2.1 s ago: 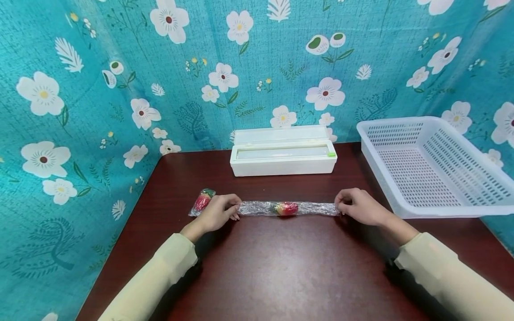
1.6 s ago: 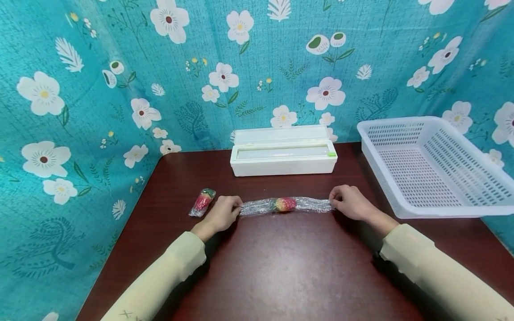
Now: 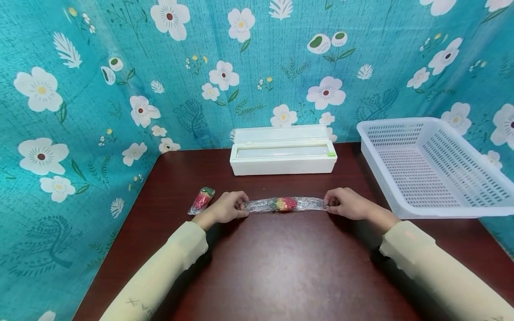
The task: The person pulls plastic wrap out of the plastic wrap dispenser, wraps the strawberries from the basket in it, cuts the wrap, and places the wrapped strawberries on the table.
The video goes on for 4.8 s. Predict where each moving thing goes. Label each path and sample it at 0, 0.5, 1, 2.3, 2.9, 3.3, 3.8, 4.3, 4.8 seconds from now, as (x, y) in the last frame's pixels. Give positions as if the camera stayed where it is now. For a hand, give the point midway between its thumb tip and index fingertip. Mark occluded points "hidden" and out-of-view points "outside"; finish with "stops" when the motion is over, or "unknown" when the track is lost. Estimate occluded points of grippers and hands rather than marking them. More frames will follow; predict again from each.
left hand: (252, 208) (239, 207) (269, 200) (280, 197) (285, 196) (286, 194) (286, 200) (286, 203) (286, 204)
right hand: (331, 208) (335, 208) (296, 200) (287, 200) (288, 201) (285, 202) (291, 204) stops

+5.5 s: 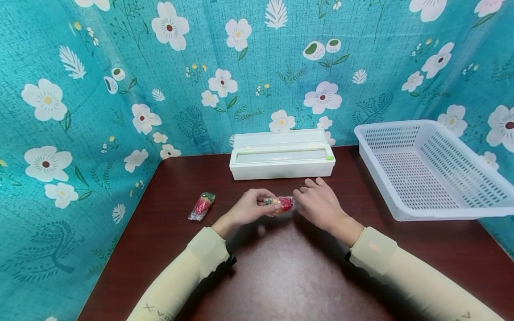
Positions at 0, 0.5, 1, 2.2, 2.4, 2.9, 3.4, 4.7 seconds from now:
right hand: (303, 204) (298, 204) (293, 199) (288, 200) (290, 199) (291, 208) (287, 212) (294, 208)

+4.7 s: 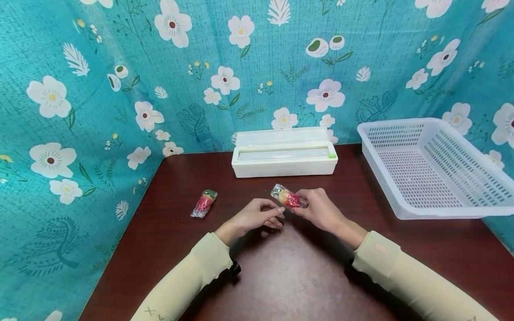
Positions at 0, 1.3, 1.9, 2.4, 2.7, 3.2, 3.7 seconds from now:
plastic-wrapped strawberry: (288, 198) (281, 190) (229, 210) (215, 210) (211, 212) (210, 229) (210, 229)
left hand: (287, 210) (283, 198) (231, 215) (216, 213) (212, 216) (244, 167) (287, 120)
right hand: (296, 206) (283, 214) (281, 214) (285, 218) (291, 222) (313, 184) (320, 118)

